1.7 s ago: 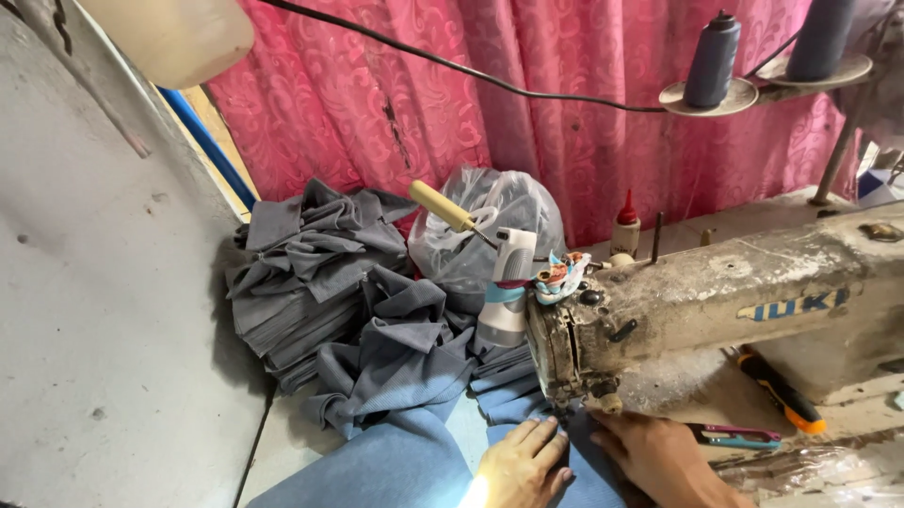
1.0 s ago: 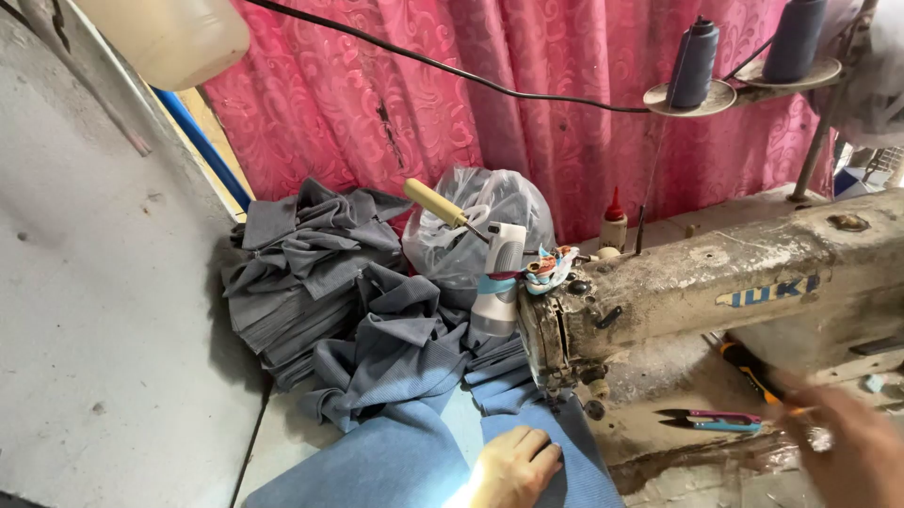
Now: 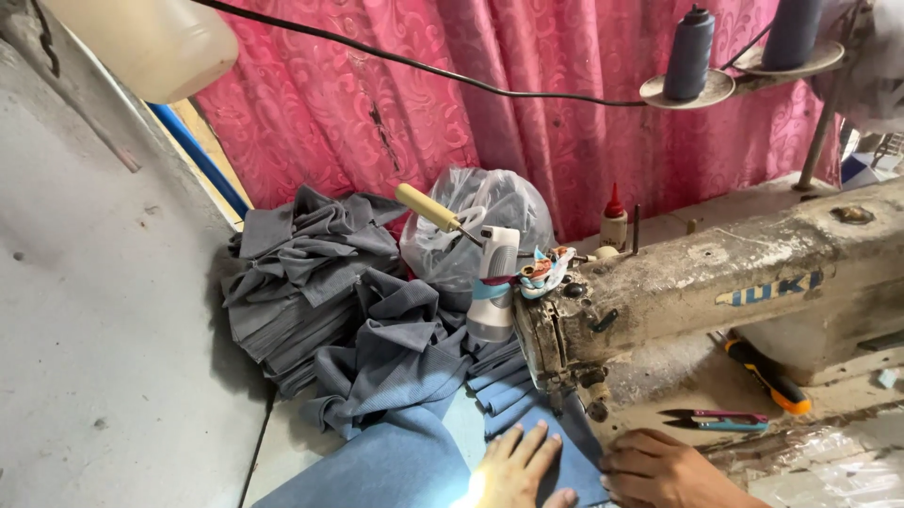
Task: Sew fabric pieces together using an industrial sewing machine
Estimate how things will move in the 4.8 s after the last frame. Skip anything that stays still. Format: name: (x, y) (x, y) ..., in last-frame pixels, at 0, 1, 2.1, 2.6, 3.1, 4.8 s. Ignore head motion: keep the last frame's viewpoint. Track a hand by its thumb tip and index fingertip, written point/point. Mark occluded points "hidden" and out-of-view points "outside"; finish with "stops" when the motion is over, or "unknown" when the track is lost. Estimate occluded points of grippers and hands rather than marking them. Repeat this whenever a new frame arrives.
folded blue-gray fabric piece: (568, 454) (518, 414) (495, 430) stops
blue-gray ribbed fabric piece: (379, 468) (379, 468) (379, 468) (343, 506) outside outside
crumpled bunch of sewn gray fabric: (398, 356) (396, 353) (385, 356) (374, 378) stops
left hand: (572, 495)/(556, 435) (513, 345)/(481, 327) (449, 378)/(446, 355) (424, 504)/outside (459, 486)/(460, 465) outside
right hand: (609, 497)/(612, 485) (587, 403)/(578, 391) (599, 415)/(601, 408) unknown

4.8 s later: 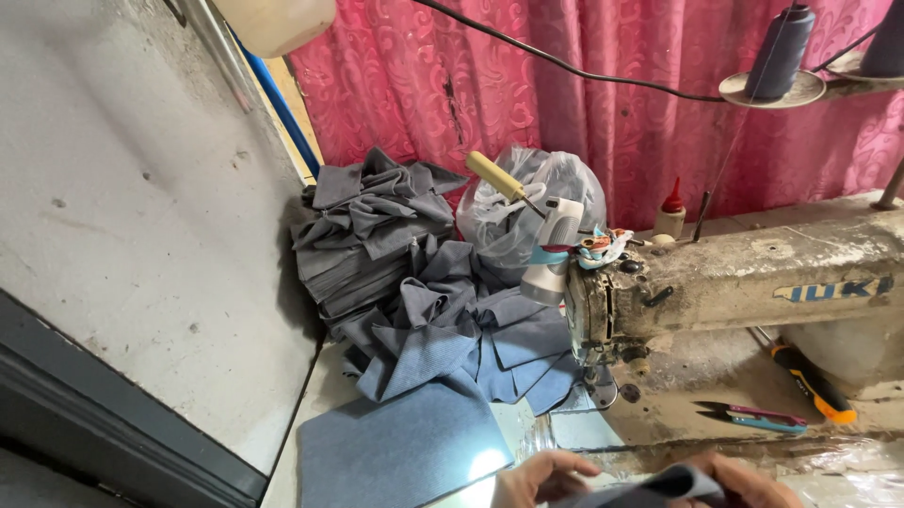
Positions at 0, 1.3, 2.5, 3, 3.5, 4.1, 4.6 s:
blue-gray ribbed fabric piece: (653, 492) (688, 476) (654, 473) (662, 455) (654, 468) (589, 474) (600, 443)
left hand: outside/(594, 472) (622, 456)/(611, 429) (609, 445)/(598, 409) (611, 441)/(602, 430) (608, 442)/(591, 438) (543, 447)/(533, 432) (617, 470)/(594, 423)
right hand: (666, 497)/(669, 488) (724, 424)/(732, 378) (735, 406)/(734, 382) (736, 408)/(735, 388) (739, 410)/(738, 392) (612, 430)/(612, 420) (627, 405)/(620, 392)

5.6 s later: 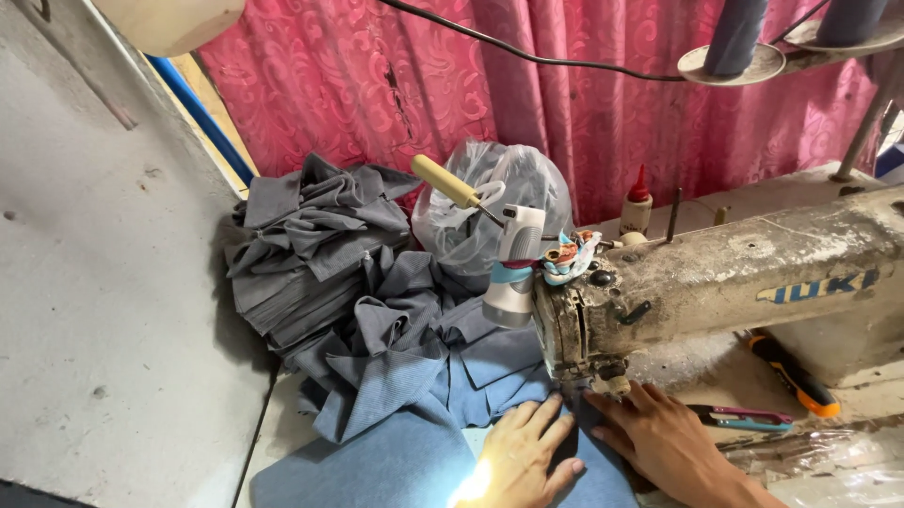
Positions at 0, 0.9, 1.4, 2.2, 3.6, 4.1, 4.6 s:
blue-gray ribbed fabric piece: (590, 459) (561, 437) (542, 391) (516, 380) stops
blue-gray ribbed fabric piece: (367, 471) (367, 471) (367, 471) (367, 471) (419, 460) (497, 466) (585, 473)
crumpled bunch of sewn gray fabric: (400, 346) (400, 346) (400, 346) (401, 340) (374, 349) stops
left hand: (584, 465)/(573, 415) (563, 459)/(556, 402) (541, 391)/(540, 347) (459, 360)/(449, 326) (405, 448)/(412, 457) unknown
right hand: (595, 429)/(591, 392) (594, 468)/(585, 448) (598, 412)/(579, 389) (603, 410)/(584, 377) (487, 444)/(456, 469) (712, 474)/(689, 441) outside/(554, 482)

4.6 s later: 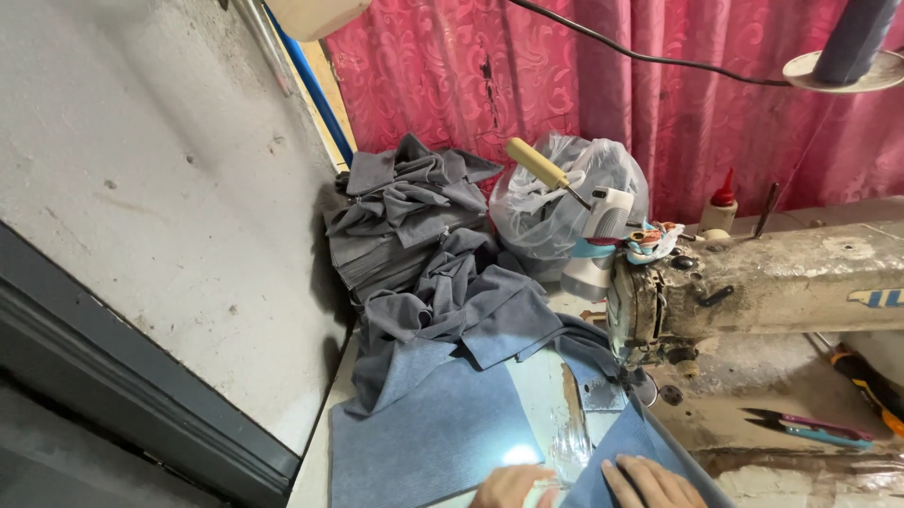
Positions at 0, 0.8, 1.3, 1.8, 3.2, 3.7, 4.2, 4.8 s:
blue-gray ribbed fabric piece: (636, 459) (619, 409) (622, 450) (622, 450) (611, 451) (623, 471) (636, 495) (655, 486)
left hand: (541, 465)/(542, 455) (497, 314)/(494, 319) (489, 316)/(488, 327) (480, 321)/(482, 310) (486, 318)/(486, 303) unknown
right hand: (605, 494)/(603, 461) (586, 454)/(569, 432) (539, 342)/(535, 335) (559, 338)/(555, 351) (574, 480)/(587, 463) unknown

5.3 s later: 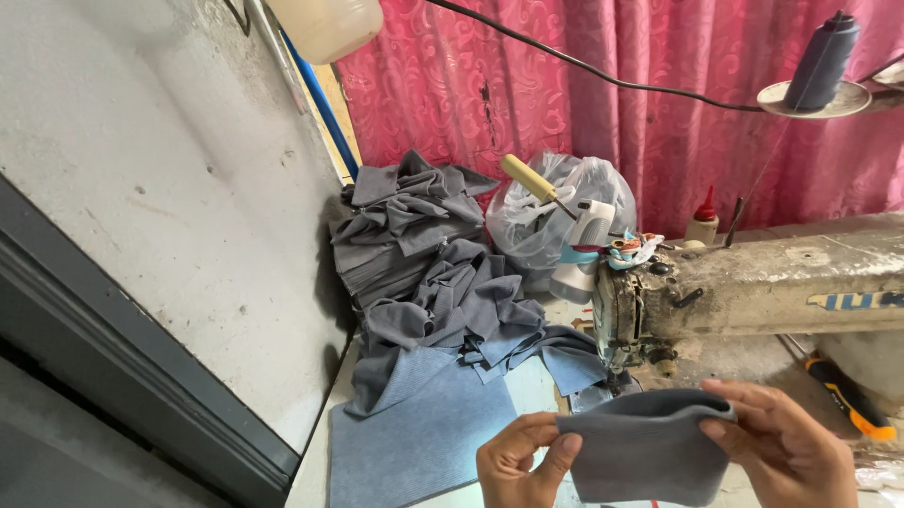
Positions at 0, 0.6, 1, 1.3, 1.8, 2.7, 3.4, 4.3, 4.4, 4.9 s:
blue-gray ribbed fabric piece: (647, 447) (635, 431) (644, 455) (597, 469) (613, 445) (621, 438) (608, 421) (581, 365) (582, 363) (575, 371)
left hand: (580, 441)/(575, 435) (574, 416)/(564, 416) (566, 440)/(542, 420) (544, 437)/(539, 420) (596, 427)/(590, 407) (625, 445)/(616, 403) (616, 476)/(609, 423) (591, 370)/(586, 336) (588, 365)/(582, 331) (571, 330)/(575, 337)
right hand: (706, 428)/(710, 389) (696, 403)/(699, 365) (704, 434)/(706, 390) (643, 457)/(641, 418) (638, 421)/(646, 398) (637, 422)/(637, 389) (656, 501)/(645, 481) (647, 398)/(628, 381) (646, 397)/(629, 378) (648, 395)/(632, 372)

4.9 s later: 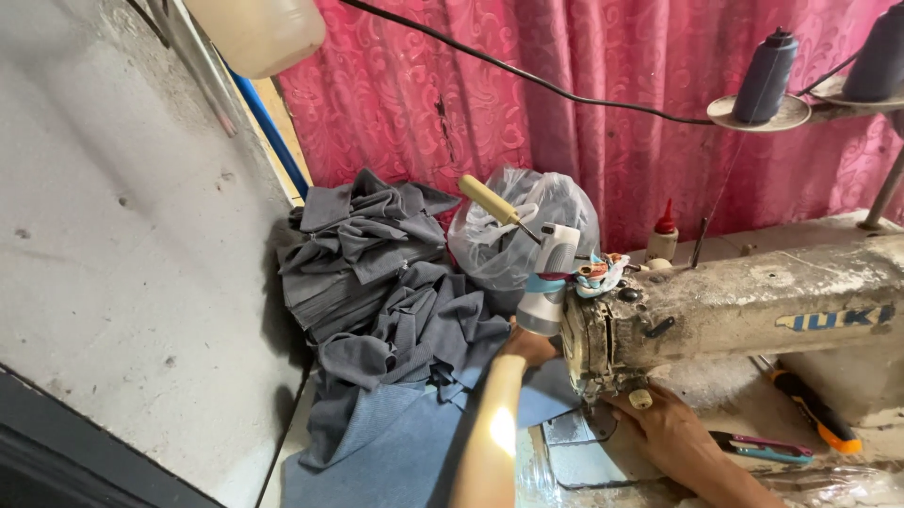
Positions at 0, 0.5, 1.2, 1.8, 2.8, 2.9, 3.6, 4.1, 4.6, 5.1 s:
blue-gray ribbed fabric piece: (544, 392) (549, 424) (553, 441) (545, 429) (538, 373) stops
blue-gray ribbed fabric piece: (388, 463) (388, 463) (388, 463) (388, 463) (388, 463) (388, 463) (400, 476) (552, 503) (672, 501) outside
left hand: (538, 348)/(542, 354) (518, 432)/(534, 419) (541, 480)/(544, 474) (513, 423)/(512, 430) outside outside (420, 459)/(419, 449) outside (577, 501)/(548, 488) outside
right hand: (618, 414)/(601, 390) (622, 427)/(601, 404) (600, 463)/(572, 440) (605, 458)/(578, 437) (618, 409)/(641, 393) (616, 409)/(643, 396) (576, 495)/(583, 498) (636, 495)/(623, 428) (585, 484)/(623, 434) (654, 487)/(626, 489)

